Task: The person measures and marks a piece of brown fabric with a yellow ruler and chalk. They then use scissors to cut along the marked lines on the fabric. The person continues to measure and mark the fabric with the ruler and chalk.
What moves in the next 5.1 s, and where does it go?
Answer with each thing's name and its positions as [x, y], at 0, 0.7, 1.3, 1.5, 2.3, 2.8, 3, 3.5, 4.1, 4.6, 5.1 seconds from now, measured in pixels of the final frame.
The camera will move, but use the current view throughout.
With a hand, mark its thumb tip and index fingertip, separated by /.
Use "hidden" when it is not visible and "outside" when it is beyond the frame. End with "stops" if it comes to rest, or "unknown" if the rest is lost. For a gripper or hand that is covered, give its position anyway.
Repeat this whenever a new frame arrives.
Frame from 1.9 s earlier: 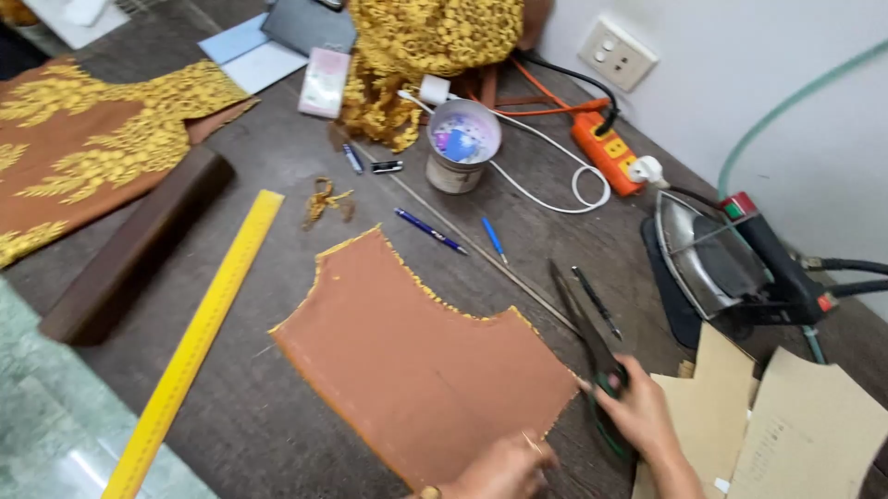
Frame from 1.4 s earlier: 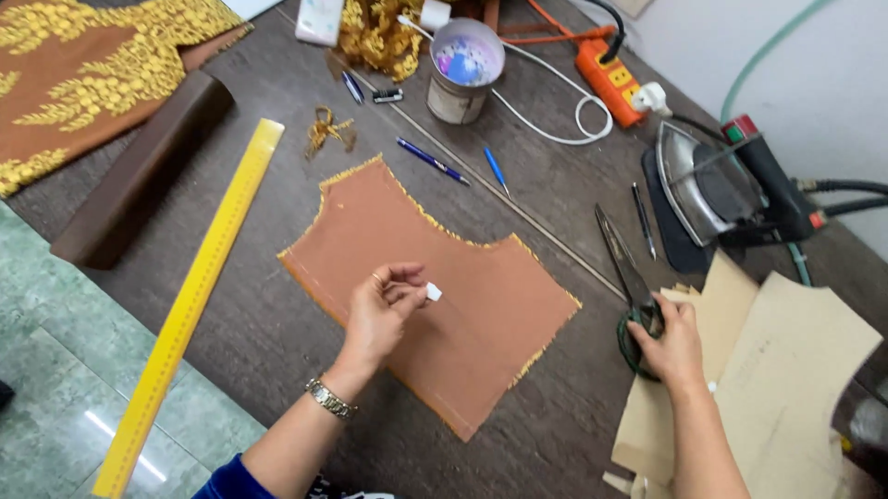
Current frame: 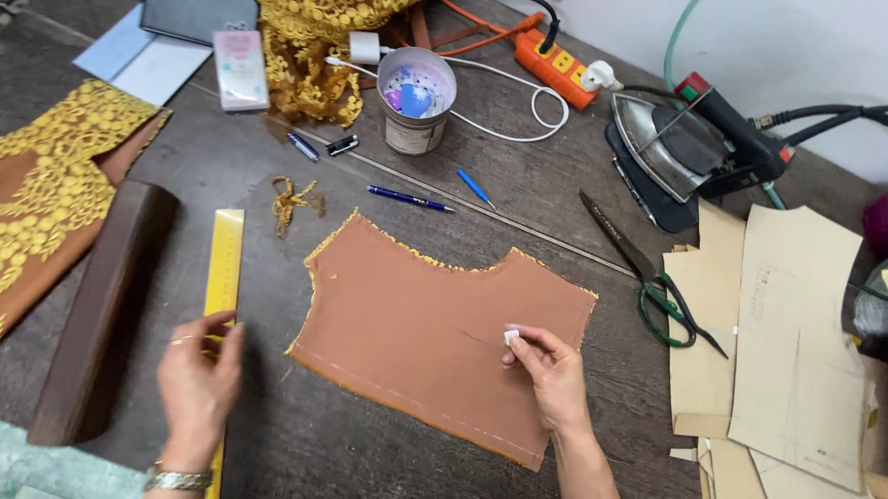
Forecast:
long yellow ruler: [216, 381] [212, 369] [199, 351] [199, 350] [326, 347] [427, 377] [387, 359] [379, 395] stops
small white tailor's chalk: [511, 337] [473, 291] [464, 304] [462, 305] [494, 284] [466, 301] [502, 235] [463, 234] [449, 246] [441, 252] [440, 253]
left hand: [238, 330]/[235, 317] [241, 268]/[206, 251] [209, 256]/[205, 273] [205, 253]/[205, 276] [348, 303]/[340, 296] [458, 339]/[446, 313] [411, 321]/[393, 293] [419, 306]/[406, 282] [419, 303]/[408, 280] stops
right hand: [512, 340]/[507, 327] [476, 298]/[472, 285] [467, 304]/[465, 301] [466, 304]/[463, 303] [495, 289]/[494, 286] [470, 308]/[466, 301] [503, 239]/[503, 232] [464, 237]/[460, 235] [451, 248]/[447, 244] [443, 254]/[439, 250] [447, 253]/[444, 255]

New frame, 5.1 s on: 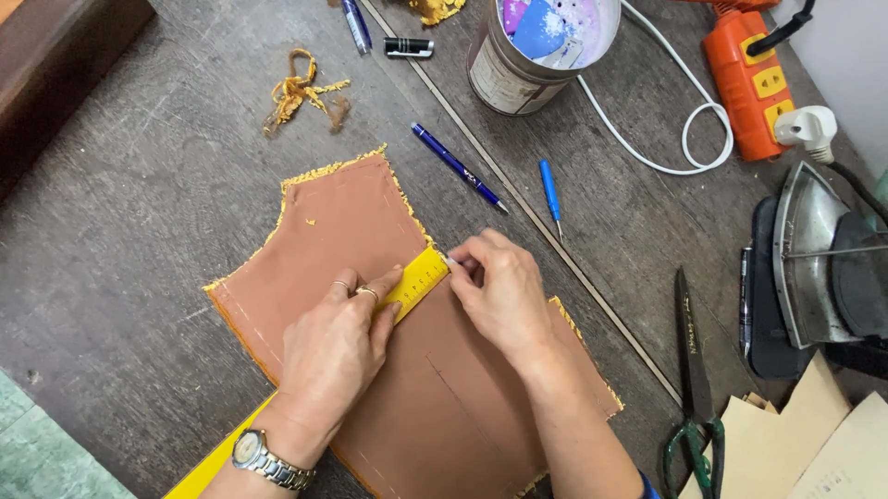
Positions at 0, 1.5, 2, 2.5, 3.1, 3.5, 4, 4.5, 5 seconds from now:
long yellow ruler: [284, 396] [324, 401] [338, 394] [314, 385] [368, 428] [368, 430] [365, 428] [332, 415] [486, 466]
small white tailor's chalk: [450, 261] [473, 278] [465, 276] [547, 282] [516, 292] [490, 296] [473, 296] [559, 315] [611, 383]
left hand: [393, 307]/[397, 274] [411, 330]/[413, 291] [414, 327]/[416, 293] [367, 323]/[368, 279] [424, 353]/[426, 310] [422, 354]/[424, 310] [421, 352]/[423, 313] [388, 262]/[372, 283] [467, 299]/[457, 292]
right hand: [457, 266]/[452, 265] [479, 281]/[473, 275] [468, 280]/[469, 276] [553, 283]/[548, 281] [517, 298]/[513, 283] [496, 297]/[486, 286] [479, 301]/[475, 294] [560, 317]/[558, 313] [619, 391]/[620, 371]

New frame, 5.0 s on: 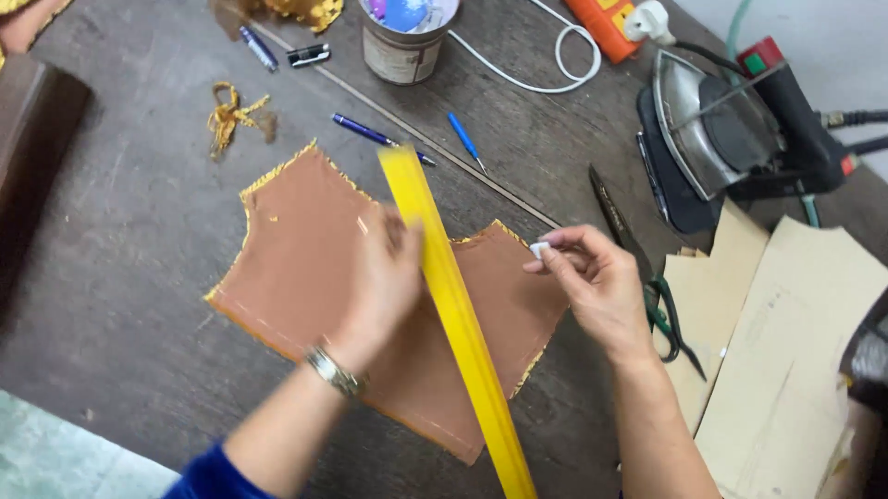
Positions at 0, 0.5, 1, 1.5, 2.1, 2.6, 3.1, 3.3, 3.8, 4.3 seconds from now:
long yellow ruler: [469, 347] [443, 371] [443, 358] [442, 354] [446, 350] [446, 350] [481, 359] [491, 355] [501, 353] [502, 356]
small white tailor's chalk: [538, 249] [502, 238] [474, 222] [468, 220] [450, 231] [474, 215] [500, 196] [500, 201] [487, 213] hidden
left hand: [413, 226]/[405, 225] [435, 281]/[435, 307] [438, 272]/[440, 298] [439, 275]/[438, 300] [439, 270]/[440, 298] [439, 274]/[440, 300] [458, 287]/[453, 305] [466, 274]/[464, 304] [466, 270]/[468, 299] [464, 274]/[471, 299]
right hand: [545, 253]/[543, 239] [500, 242]/[502, 227] [477, 224]/[476, 212] [473, 222]/[469, 213] [458, 228]/[459, 226] [456, 232]/[456, 233] [505, 192]/[506, 191] [505, 199]/[502, 193] [493, 212]/[487, 207] [473, 227]/[476, 229]

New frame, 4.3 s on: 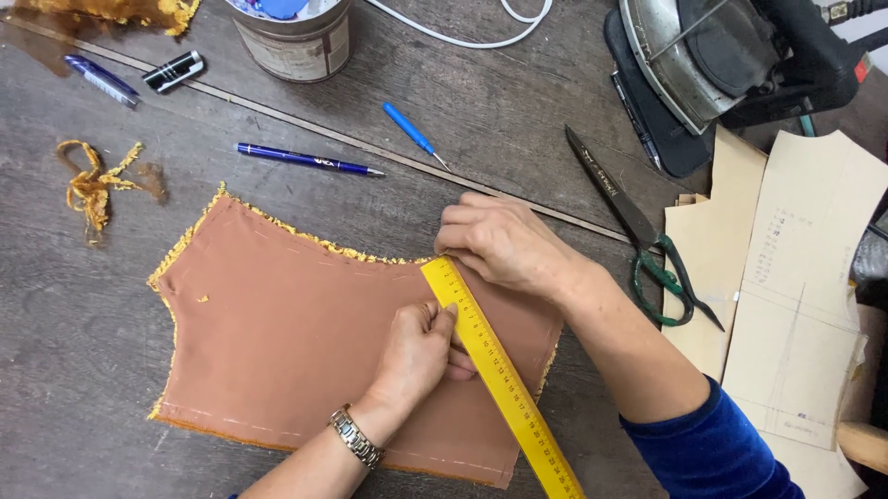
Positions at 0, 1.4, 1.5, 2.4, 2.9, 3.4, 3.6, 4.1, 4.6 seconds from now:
green-handled tailor scissors: [642, 233] [629, 220] [629, 222] outside outside [687, 255] [625, 214] [643, 138] [635, 154]
long yellow ruler: [524, 416] hidden hidden outside stops
right hand: [452, 251]/[456, 254] [649, 278]/[659, 231] [644, 275]/[657, 224] outside outside [659, 263]/[683, 254] [628, 236]/[661, 219] [672, 150]/[640, 117] [662, 160]/[627, 132]

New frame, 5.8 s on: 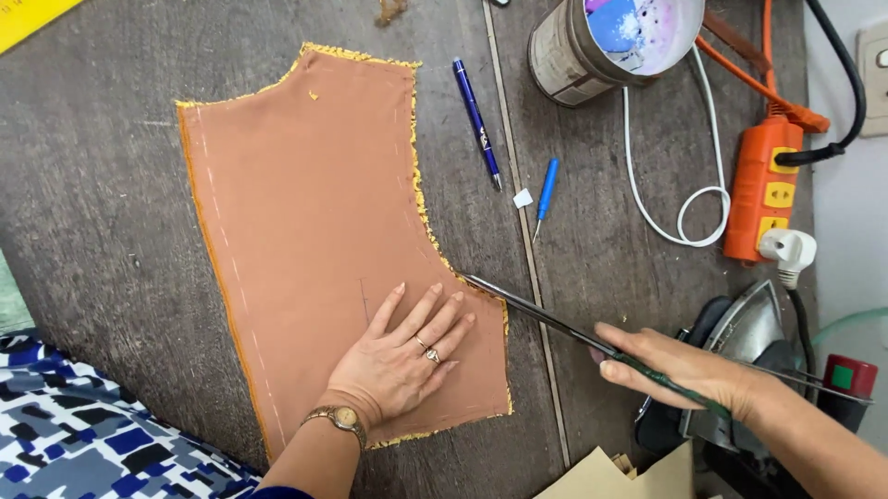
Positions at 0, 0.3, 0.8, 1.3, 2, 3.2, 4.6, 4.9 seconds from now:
green-handled tailor scissors: [594, 342] [579, 349] [567, 358] [558, 362] [548, 373] [538, 383] [519, 392] [521, 394]
left hand: [452, 367]/[473, 320] [452, 365]/[473, 318] [452, 365]/[474, 317] [452, 365]/[472, 317] [452, 363]/[471, 318] [456, 365]/[467, 318] [453, 363]/[453, 316] [448, 363]/[450, 318]
right hand: [610, 372]/[595, 328] [588, 376]/[578, 340] [567, 382]/[572, 386] [550, 385]/[569, 388] [538, 391]/[566, 406] [528, 400]/[553, 411] [503, 400]/[528, 420] [503, 410]/[533, 428]

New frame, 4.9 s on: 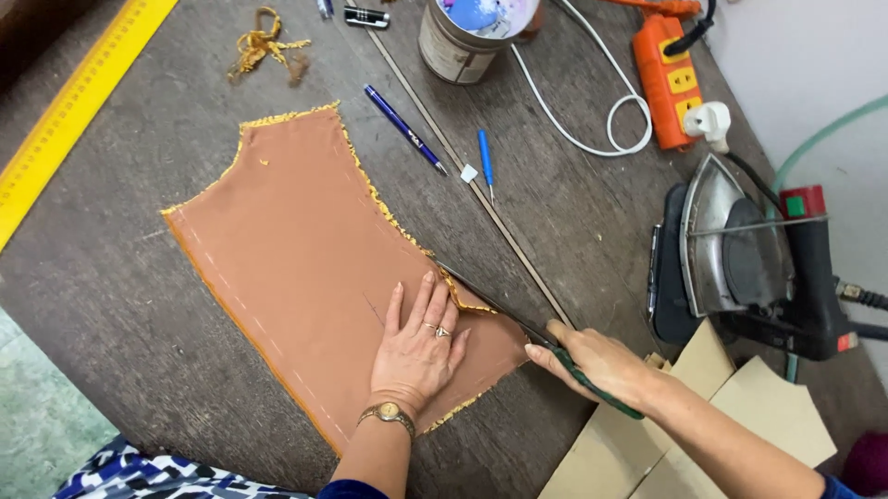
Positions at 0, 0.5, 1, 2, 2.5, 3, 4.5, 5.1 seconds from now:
green-handled tailor scissors: [538, 334] [533, 334] [523, 338] [510, 331] [508, 332] [505, 333] [485, 333] [473, 329]
left hand: [468, 334]/[455, 297] [470, 333]/[455, 296] [470, 332]/[455, 295] [470, 331]/[455, 294] [468, 331]/[453, 297] [467, 328]/[453, 296] [399, 301]/[404, 256] [401, 300]/[405, 256]
right hand: [527, 352]/[560, 358] [520, 351]/[554, 357] [512, 349]/[544, 359] [492, 343]/[524, 349] [491, 343]/[514, 345] [491, 343]/[507, 348] [475, 350]/[489, 351] [458, 340]/[483, 369]

